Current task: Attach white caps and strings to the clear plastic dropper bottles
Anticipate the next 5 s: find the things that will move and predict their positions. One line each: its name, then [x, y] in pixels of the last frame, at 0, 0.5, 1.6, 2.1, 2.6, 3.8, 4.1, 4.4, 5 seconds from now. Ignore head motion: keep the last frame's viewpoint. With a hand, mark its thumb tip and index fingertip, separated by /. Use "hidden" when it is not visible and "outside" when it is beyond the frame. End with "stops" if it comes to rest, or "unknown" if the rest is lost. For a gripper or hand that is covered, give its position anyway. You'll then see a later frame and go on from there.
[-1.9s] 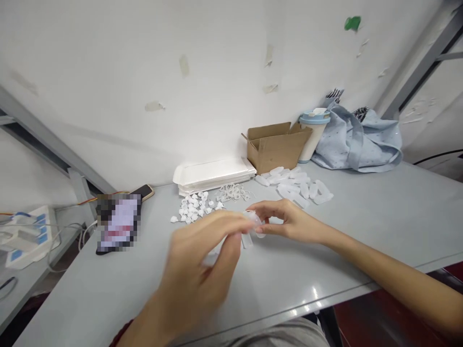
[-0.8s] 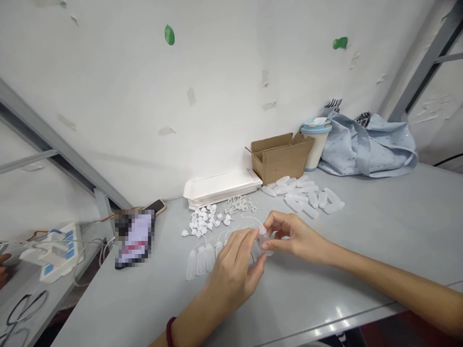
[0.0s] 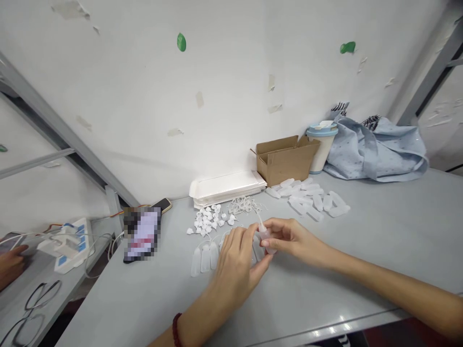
clear plastic dropper bottle: hidden hidden hidden hidden hidden hidden [288, 203] [284, 208] [274, 216]
left hand: [264, 252]/[260, 227] [271, 254]/[271, 229] [273, 250]/[267, 227] [270, 257]/[265, 233] [266, 255]/[261, 236] [253, 209]/[253, 214] [252, 205]/[255, 212] [246, 189]/[247, 196] [245, 191]/[249, 194]
right hand: [262, 241]/[263, 240] [261, 244]/[270, 237] [259, 241]/[271, 232] [264, 230]/[269, 242] [267, 235]/[267, 241] [295, 201]/[292, 200] [293, 208]/[291, 206] [290, 209]/[287, 209] [274, 218]/[272, 214]

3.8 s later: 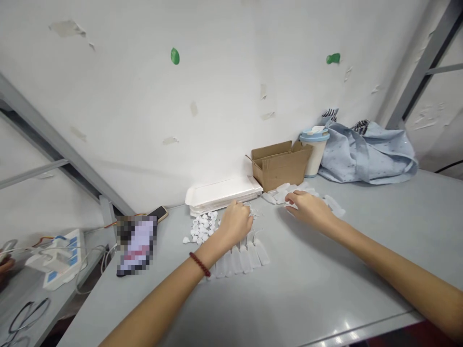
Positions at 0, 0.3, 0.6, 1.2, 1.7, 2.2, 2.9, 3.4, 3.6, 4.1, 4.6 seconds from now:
clear plastic dropper bottle: hidden [285, 209] [281, 214] [271, 222] [262, 229] [259, 239] [266, 234] [267, 237] [267, 235] [270, 242] [268, 251]
white cap with thin string: hidden hidden [244, 201] [244, 202] [245, 204] [253, 234] [260, 222] [261, 225] [261, 223] [266, 229] hidden
left hand: [249, 217]/[250, 221] [249, 212]/[252, 219] [242, 196]/[243, 203] [241, 198]/[245, 201] [243, 202]/[248, 204] [248, 238]/[255, 237] [259, 246]/[266, 226] [266, 248]/[267, 223] [266, 245]/[265, 224] [268, 253]/[274, 229] [269, 259]/[273, 243]
right hand: [291, 206]/[288, 205] [289, 214]/[287, 212] [286, 215]/[284, 215] [271, 225]/[268, 221] [262, 231]/[259, 227] [259, 244]/[256, 236] [263, 227]/[256, 223] [263, 226]/[256, 224] [264, 225]/[258, 224] [270, 229]/[269, 234] [271, 240]/[268, 239]

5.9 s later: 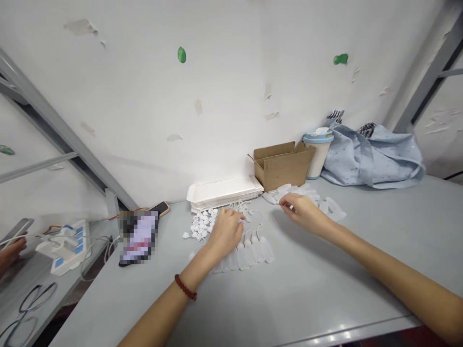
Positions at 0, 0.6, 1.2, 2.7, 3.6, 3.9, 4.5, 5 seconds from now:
clear plastic dropper bottle: hidden hidden [309, 207] [260, 237] [262, 237] [262, 238] [262, 230] [265, 237]
white cap with thin string: hidden [246, 206] [237, 223] [246, 233] [253, 232] [253, 232] [258, 223] [262, 225]
left hand: [240, 222]/[246, 220] [245, 206]/[247, 211] [237, 219]/[241, 232] [249, 230]/[251, 230] [256, 233]/[259, 233] [257, 234]/[258, 239] [258, 238]/[259, 242] [266, 244]/[267, 224]
right hand: [285, 205]/[281, 210] [309, 214]/[315, 217] [313, 214]/[313, 214] [263, 245]/[258, 239] [264, 243]/[260, 236] [264, 244]/[257, 231] [263, 236]/[258, 228] [265, 230]/[261, 229]

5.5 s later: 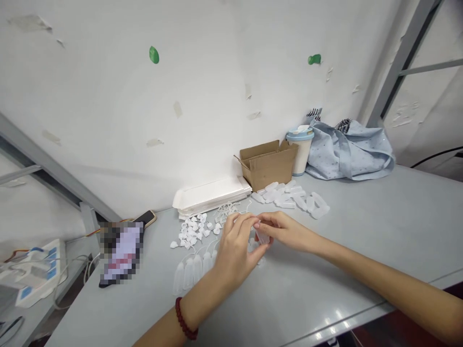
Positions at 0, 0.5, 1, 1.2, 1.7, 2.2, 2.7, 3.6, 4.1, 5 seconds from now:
clear plastic dropper bottle: [262, 236] [267, 248] [265, 249] [265, 250] [263, 249] [261, 254] stops
clear plastic dropper bottle: hidden hidden hidden hidden hidden hidden [255, 197] [252, 222] [250, 236] [246, 238]
white cap with thin string: [256, 225] hidden hidden hidden hidden [258, 238] [258, 238] [258, 238] hidden hidden
left hand: [264, 241]/[263, 222] [269, 259]/[270, 237] [261, 263]/[264, 236] [261, 267]/[263, 239] [260, 265]/[261, 239] [222, 217]/[227, 216] [236, 215]/[242, 219] [237, 239]/[241, 240] [240, 242]/[246, 245] [239, 243]/[242, 246]
right hand: [253, 224]/[254, 235] [261, 216]/[260, 226] [270, 252]/[258, 237] [271, 262]/[254, 238] [270, 262]/[251, 237] [263, 209]/[258, 201] [259, 208]/[257, 205] [255, 221]/[250, 221] [252, 241]/[241, 238] [251, 242]/[241, 235]

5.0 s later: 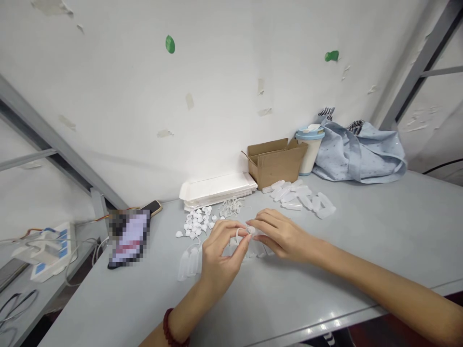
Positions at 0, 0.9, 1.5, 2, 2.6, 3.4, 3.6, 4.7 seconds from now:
clear plastic dropper bottle: [253, 230] [252, 232] [257, 228] [258, 234] [272, 237] [275, 242] stops
white cap with thin string: [247, 231] [247, 230] [253, 224] [254, 222] [266, 225] hidden hidden [269, 231]
left hand: [246, 235]/[250, 237] [247, 235]/[247, 232] [246, 237]/[254, 229] [257, 246]/[258, 224] [276, 247]/[271, 226] [278, 250]/[276, 236] [278, 250]/[275, 236] [221, 214]/[230, 218]
right hand: [257, 235]/[247, 228] [256, 235]/[249, 227] [259, 236]/[251, 225] [258, 234]/[249, 230] [275, 225]/[280, 237] [283, 228]/[279, 236] [283, 230]/[278, 237] [292, 195]/[278, 197]

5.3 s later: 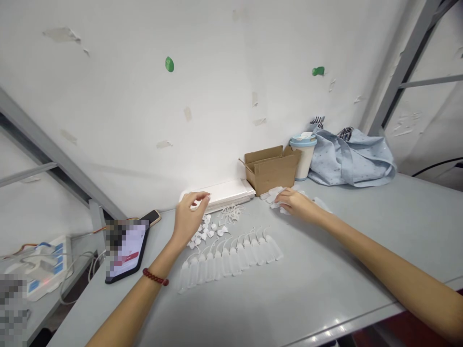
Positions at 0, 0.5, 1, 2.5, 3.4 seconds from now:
clear plastic dropper bottle: hidden [275, 206] [273, 206] [249, 234] [249, 239]
white cap with thin string: [205, 198] [188, 220] [197, 230] [241, 229] [244, 235]
left hand: [207, 198]/[211, 197] [189, 223]/[193, 221] [203, 226]/[208, 226] [241, 247]/[250, 230] [245, 238]/[245, 238]
right hand: [282, 203]/[274, 205] [279, 205]/[274, 206] [274, 205]/[269, 205] [250, 239]/[241, 222] [249, 244]/[246, 237]

